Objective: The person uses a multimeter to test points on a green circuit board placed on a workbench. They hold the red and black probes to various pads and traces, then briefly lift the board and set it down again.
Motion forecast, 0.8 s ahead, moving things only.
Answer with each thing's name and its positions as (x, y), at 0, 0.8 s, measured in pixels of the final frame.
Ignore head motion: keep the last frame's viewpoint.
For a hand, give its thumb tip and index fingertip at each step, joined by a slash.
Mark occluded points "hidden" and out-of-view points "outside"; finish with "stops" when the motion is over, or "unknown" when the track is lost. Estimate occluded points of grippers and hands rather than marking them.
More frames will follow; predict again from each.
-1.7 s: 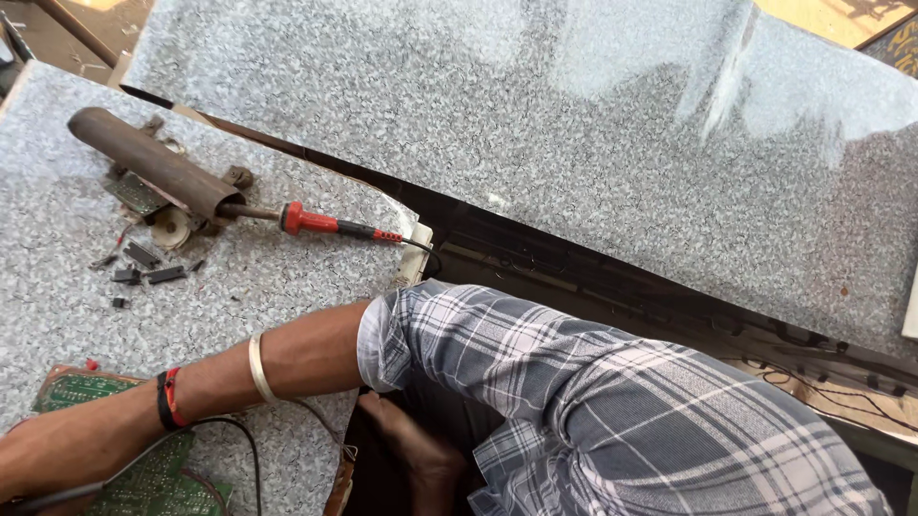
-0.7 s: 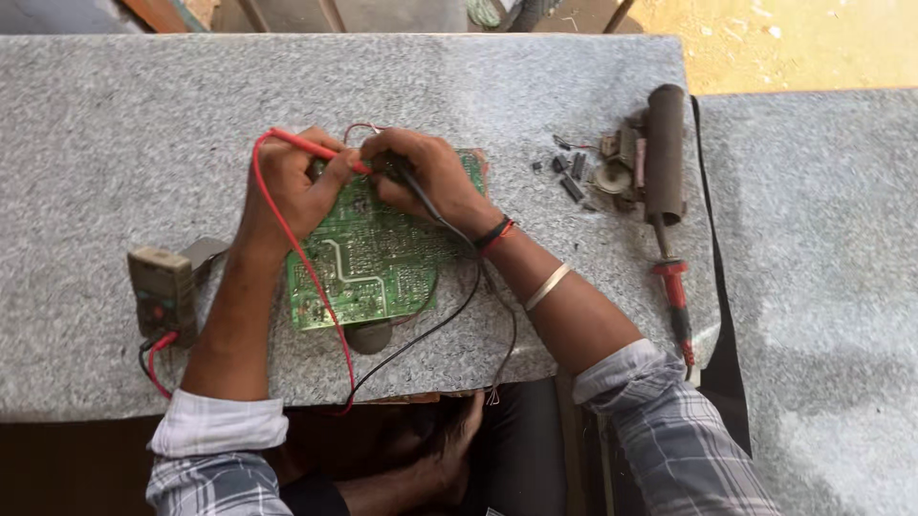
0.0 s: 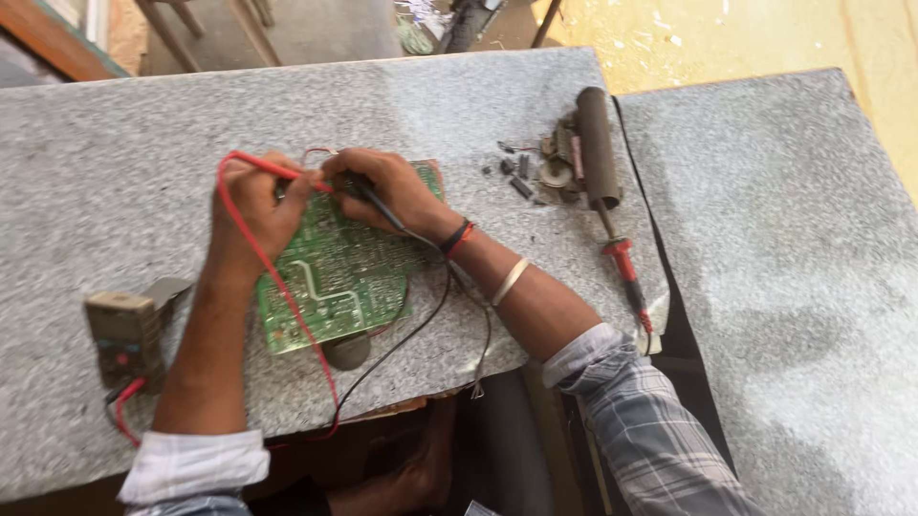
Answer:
red multimeter probe: (281, 171) (312, 167)
left hand: (318, 174)/(305, 181) (342, 173)/(325, 183)
right hand: (342, 199)/(327, 173) (360, 194)/(350, 173)

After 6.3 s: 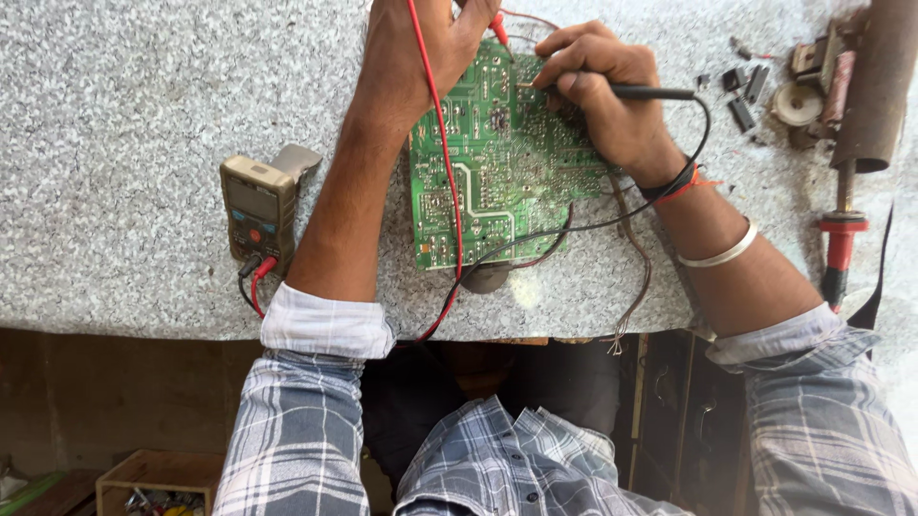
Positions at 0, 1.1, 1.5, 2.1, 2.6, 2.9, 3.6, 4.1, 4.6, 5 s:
red multimeter probe: (495, 22) outside outside outside outside outside outside outside outside outside
black multimeter probe: (631, 92) (603, 77) (615, 58) (623, 71) (622, 69) (619, 75) (563, 69) (556, 74) (590, 78) (598, 74)
left hand: outside/(474, 2) outside outside outside outside outside outside outside outside outside
right hand: (575, 79)/(549, 84) (548, 71)/(527, 67) (559, 52)/(534, 52) (563, 62)/(535, 65) (559, 64)/(531, 66) (561, 66)/(532, 66) (506, 70)/(487, 73) (499, 76)/(483, 76) (528, 78)/(510, 75) (540, 74)/(518, 75)

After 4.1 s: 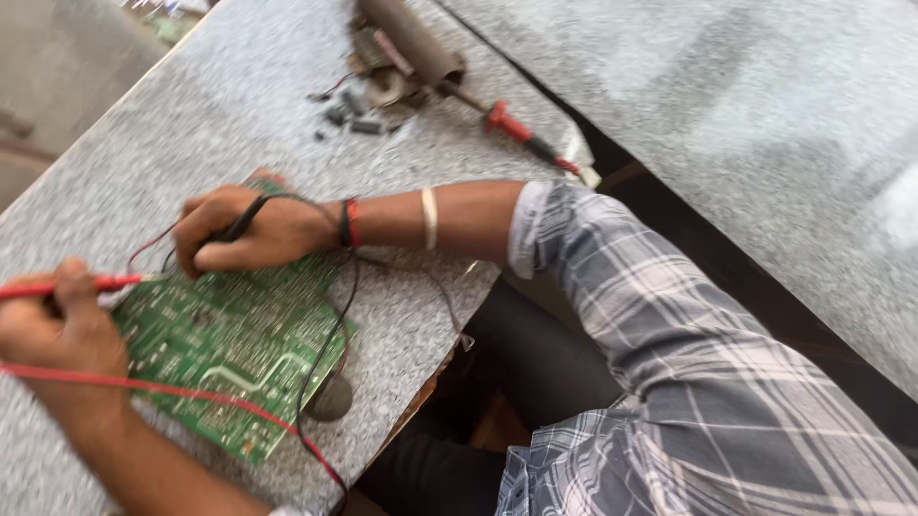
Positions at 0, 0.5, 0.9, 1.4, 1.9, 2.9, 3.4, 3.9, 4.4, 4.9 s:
red multimeter probe: (65, 285) (75, 258) (74, 250) (80, 246) (80, 245) (72, 251) (76, 251) (75, 254) stops
black multimeter probe: (241, 221) (261, 201) (268, 190) (275, 188) (279, 185) (273, 193) (277, 190) (274, 193) stops
left hand: (78, 264)/(93, 296) (94, 237)/(110, 261) (95, 225)/(113, 248) (99, 221)/(120, 246) (102, 220)/(121, 241) (97, 225)/(115, 244) (102, 226)/(121, 246) stops
right hand: (201, 268)/(198, 275) (224, 245)/(215, 253) (234, 231)/(228, 242) (235, 226)/(233, 237) (238, 223)/(233, 235) (234, 230)/(229, 241) (239, 227)/(232, 241) (237, 231)/(230, 243) (237, 234)/(234, 246) (236, 238)/(233, 248)

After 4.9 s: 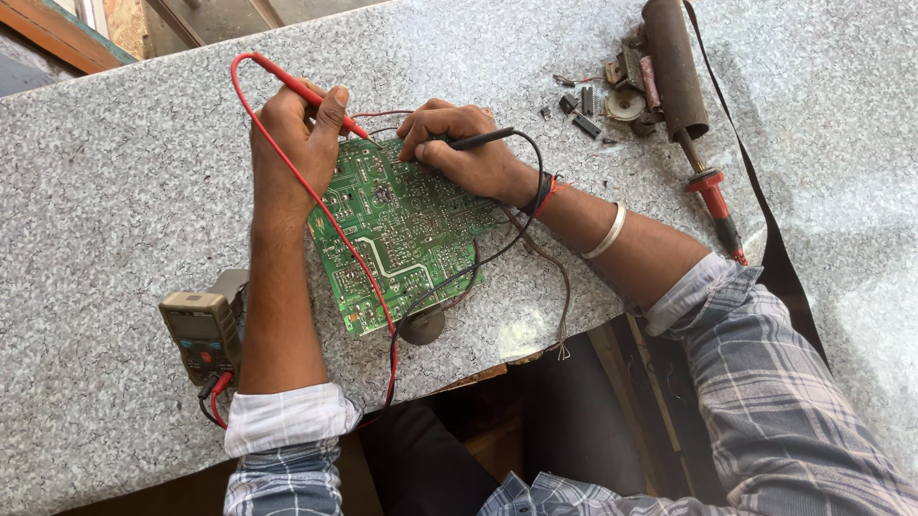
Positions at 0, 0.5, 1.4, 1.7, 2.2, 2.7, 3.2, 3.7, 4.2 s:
left hand: (343, 87)/(339, 112) (341, 90)/(334, 116) (338, 90)/(331, 117) (338, 92)/(331, 119) (334, 94)/(325, 122) (330, 94)/(322, 123) (341, 88)/(334, 113) (353, 82)/(345, 110) (350, 88)/(336, 114)

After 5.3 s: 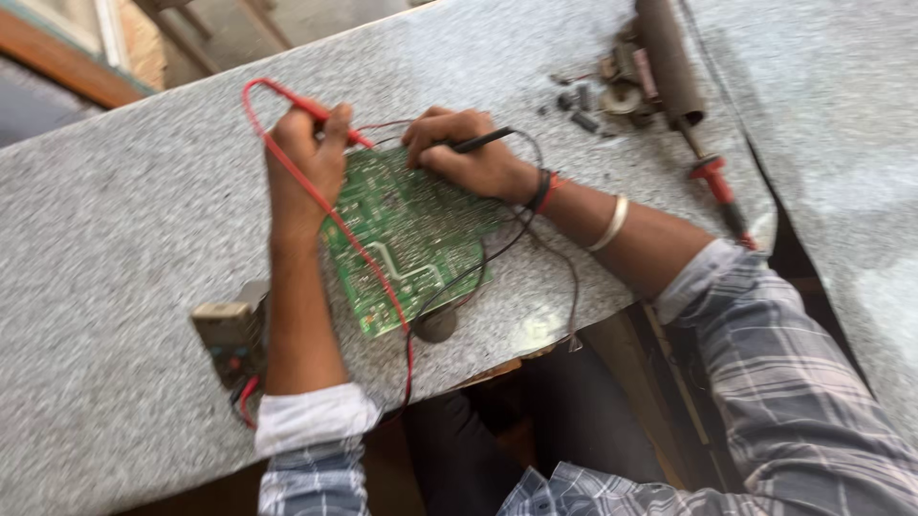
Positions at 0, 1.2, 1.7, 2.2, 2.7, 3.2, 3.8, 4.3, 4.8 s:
red multimeter probe: (320, 113) hidden hidden (371, 132) (295, 100) (337, 107) (345, 125) (345, 109) (341, 113)
black multimeter probe: (476, 140) (493, 133) (490, 136) (486, 137) (460, 123) (477, 141) (475, 146) (470, 137) (461, 139)
right hand: (428, 160)/(418, 164) (441, 143)/(431, 154) (439, 148)/(426, 157) (434, 153)/(422, 163) (420, 123)/(408, 78) (416, 118)/(421, 107) (421, 114)/(422, 112) (413, 110)/(416, 105) (406, 113)/(406, 104)

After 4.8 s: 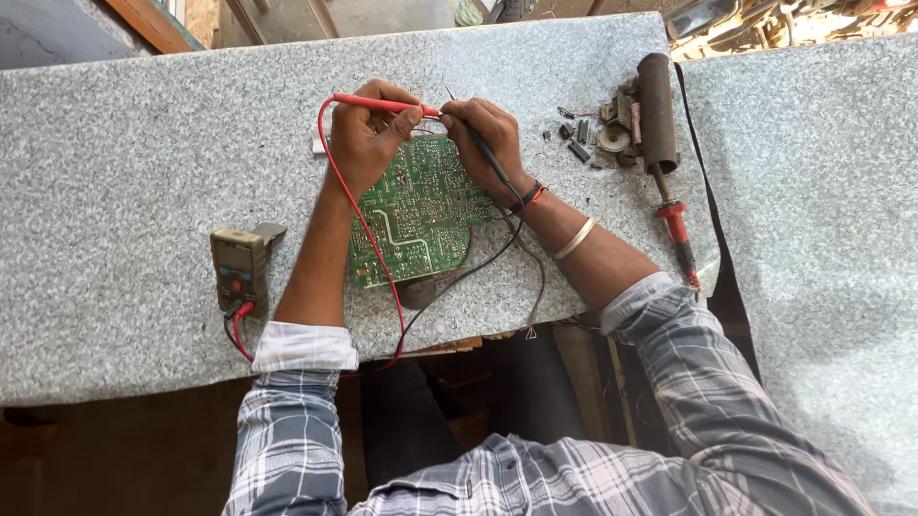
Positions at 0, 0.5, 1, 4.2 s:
black multimeter probe: (485, 149) (480, 138) (488, 160) (525, 183)
green circuit board: (417, 205) (417, 205) (421, 202) (416, 243)
left hand: (422, 108)/(417, 102) (428, 95)/(423, 94) (418, 84)/(408, 82) unknown
right hand: (443, 117)/(444, 109) (433, 105)/(429, 101) (449, 133)/(451, 101) (483, 157)/(480, 163)

